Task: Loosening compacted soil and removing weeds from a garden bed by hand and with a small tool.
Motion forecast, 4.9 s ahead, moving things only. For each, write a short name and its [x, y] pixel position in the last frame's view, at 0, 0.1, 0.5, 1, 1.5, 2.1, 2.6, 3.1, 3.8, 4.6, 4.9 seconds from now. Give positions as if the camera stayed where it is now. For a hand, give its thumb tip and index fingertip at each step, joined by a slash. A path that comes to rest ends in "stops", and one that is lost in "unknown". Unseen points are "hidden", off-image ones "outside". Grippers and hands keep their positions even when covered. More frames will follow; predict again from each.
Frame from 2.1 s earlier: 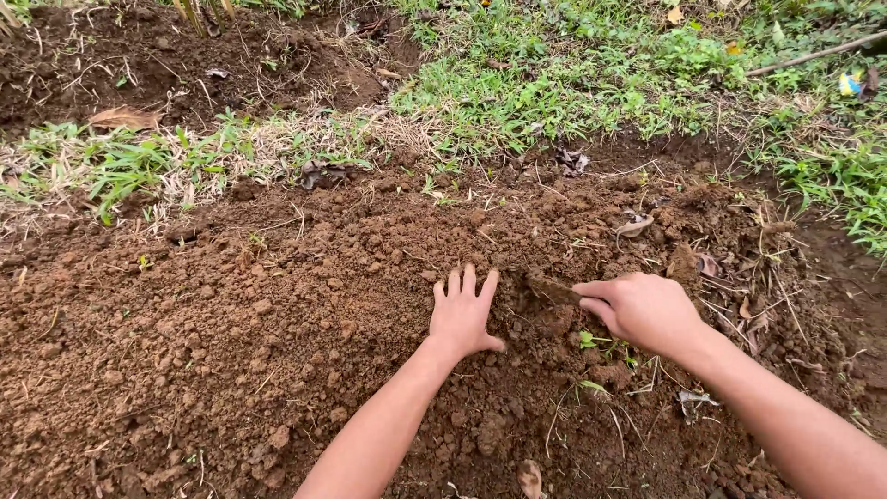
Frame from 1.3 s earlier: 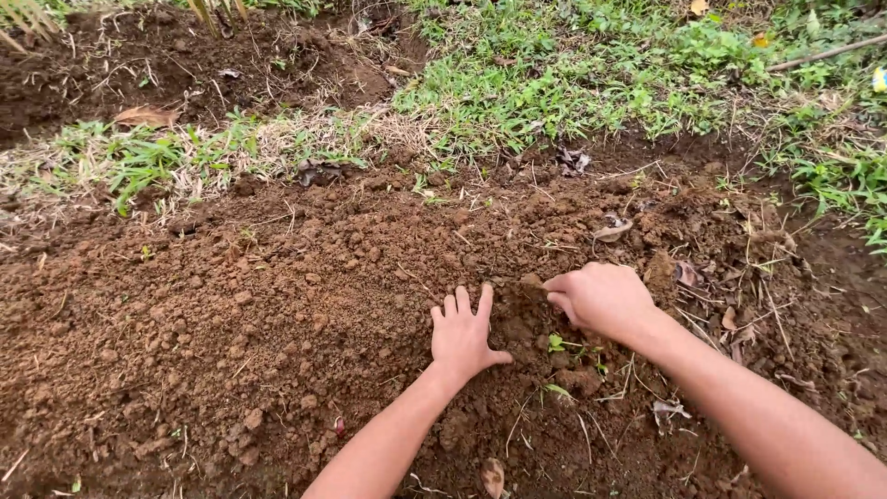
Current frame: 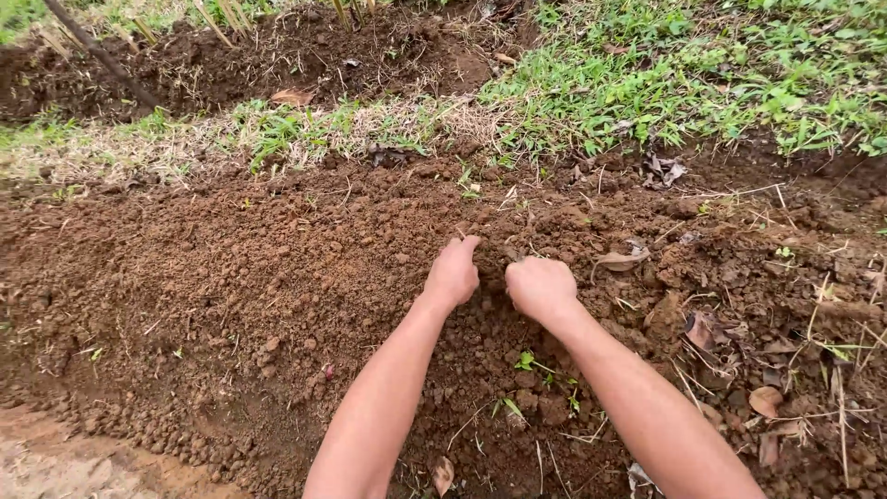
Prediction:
small black-handled trowel: [514, 255] [512, 256] [513, 258] [596, 258] [550, 254] [577, 261] [540, 288] [545, 269] [527, 279] [502, 294] [503, 295]
left hand: [475, 268]/[475, 240] [477, 278]/[476, 256] [479, 330]/[474, 306] [462, 318]/[462, 294] [546, 361]/[566, 331] [482, 294]/[474, 298] [455, 280]/[449, 289] [446, 279]/[441, 265] [461, 294]/[456, 276] [471, 315]/[456, 292] [459, 308]/[446, 294]
right hand: [516, 290]/[520, 291] [513, 285]/[515, 289] [519, 297]/[527, 289] [601, 272]/[600, 263] [547, 264]/[555, 256] [591, 282]/[592, 266] [537, 301]/[547, 294] [551, 282]/[558, 279] [526, 290]/[536, 283] [504, 308]/[506, 296] [510, 311]/[513, 299]

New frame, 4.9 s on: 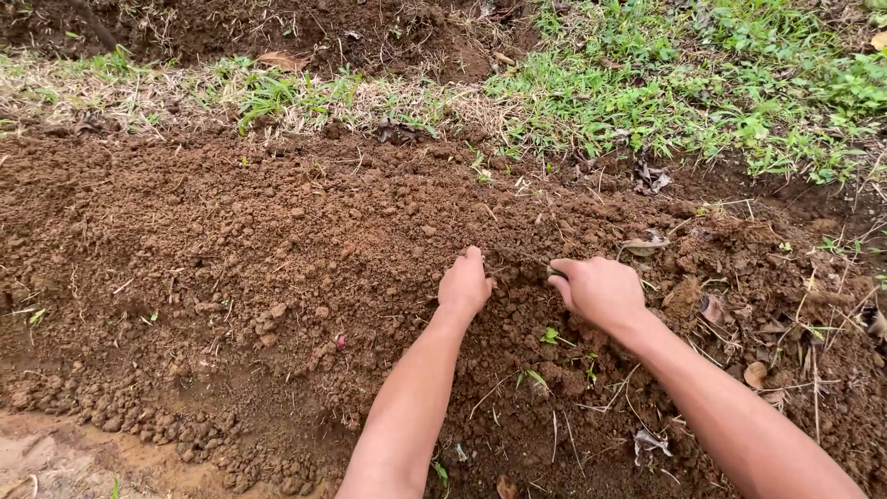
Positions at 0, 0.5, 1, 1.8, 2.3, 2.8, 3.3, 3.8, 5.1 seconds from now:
small black-handled trowel: [543, 268] [510, 280] [530, 304] [490, 304] [517, 292] [470, 292] [455, 301] [474, 303] [641, 304]
left hand: [490, 280]/[476, 266] [468, 271]/[465, 262] [434, 401]/[440, 363] [443, 370]/[451, 352] [460, 318]/[450, 297] [449, 313]/[446, 296] [436, 317]/[434, 303] [436, 320]/[436, 306] [497, 280]/[510, 244]
right hand: [553, 282]/[550, 272] [514, 300]/[516, 298] [547, 322]/[539, 310] [505, 325]/[499, 307] [536, 309]/[529, 296] [480, 307]/[476, 298] [467, 311]/[466, 308] [492, 316]/[487, 308] [653, 320]/[655, 314]

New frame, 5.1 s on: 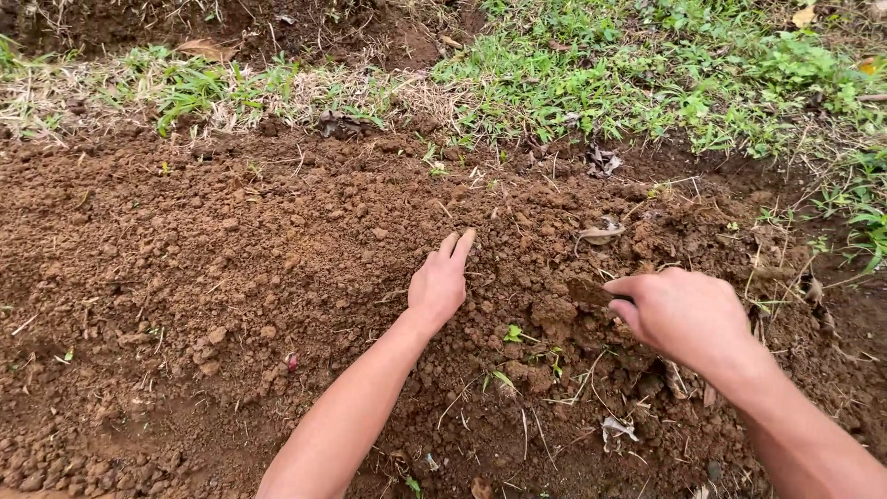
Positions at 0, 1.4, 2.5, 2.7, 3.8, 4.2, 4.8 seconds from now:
small black-handled trowel: [599, 294] [568, 304] [554, 307] [572, 316] [592, 293] [580, 183] [563, 156]
green leafy weed sprig: [520, 335] [550, 339] [517, 356] [521, 408] [460, 200] [451, 207] [459, 213]
left hand: [454, 278]/[464, 238] [492, 332]/[496, 327] [485, 359]/[489, 349] [477, 386]/[496, 372] [447, 254]/[442, 236] [439, 237]/[424, 219] [447, 244]/[441, 230]
right hand: [611, 310]/[613, 303] [574, 317]/[577, 315] [563, 320]/[558, 315] [587, 327]/[583, 322] [610, 310]/[602, 300] [590, 212]/[590, 185] [560, 194]/[560, 177]

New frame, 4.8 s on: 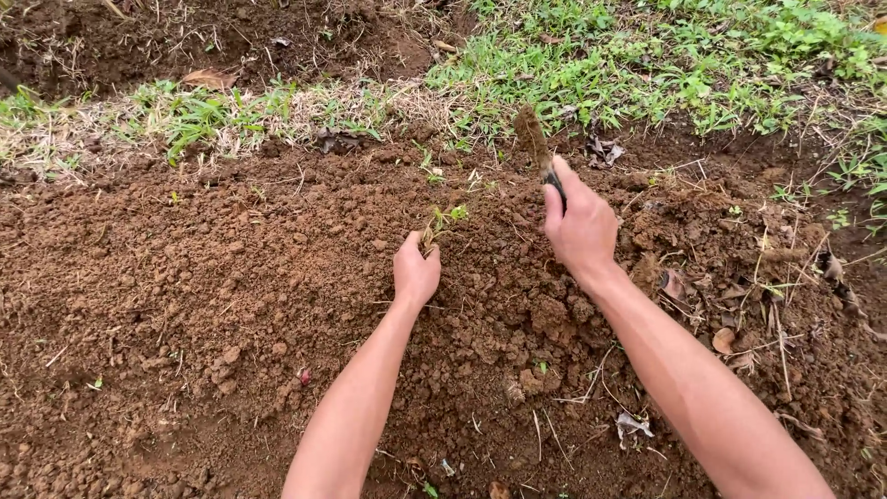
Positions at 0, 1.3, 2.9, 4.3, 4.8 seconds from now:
small black-handled trowel: [542, 158] [727, 236] [572, 308] [516, 373] [530, 392]
green leafy weed sprig: [445, 222] [585, 296] [673, 286] stops
left hand: [438, 252]/[432, 238] [555, 291]/[541, 294] [283, 468]/[271, 421] [474, 346]/[497, 314] [508, 405]/[483, 337]
right hand: [542, 196]/[542, 179] [769, 239]/[778, 234] [584, 322]/[577, 314] [528, 379]/[529, 378] [601, 409]/[552, 393]

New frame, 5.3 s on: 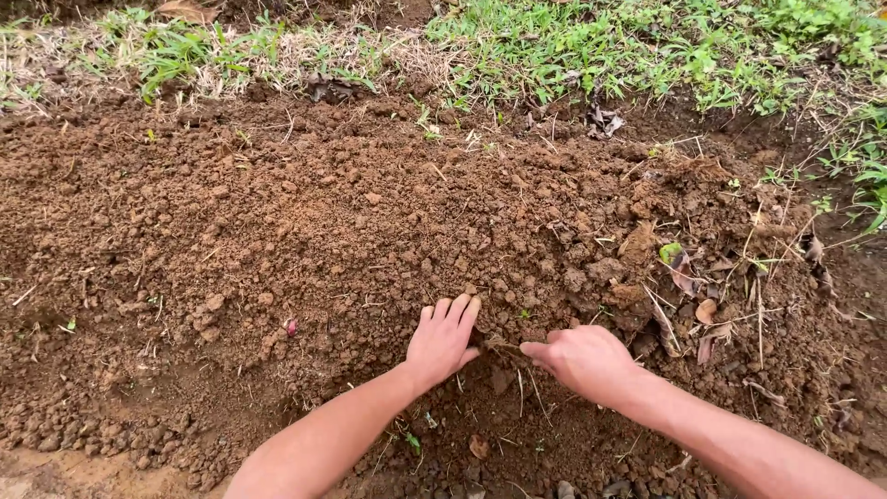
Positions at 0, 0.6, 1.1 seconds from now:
small black-handled trowel: [510, 349] [485, 349] [514, 336]
left hand: [480, 356]/[477, 299] [459, 348]/[475, 307] [476, 341]/[469, 332]
right hand: [537, 354]/[528, 348] [520, 358]/[482, 349] [535, 342]/[528, 333]

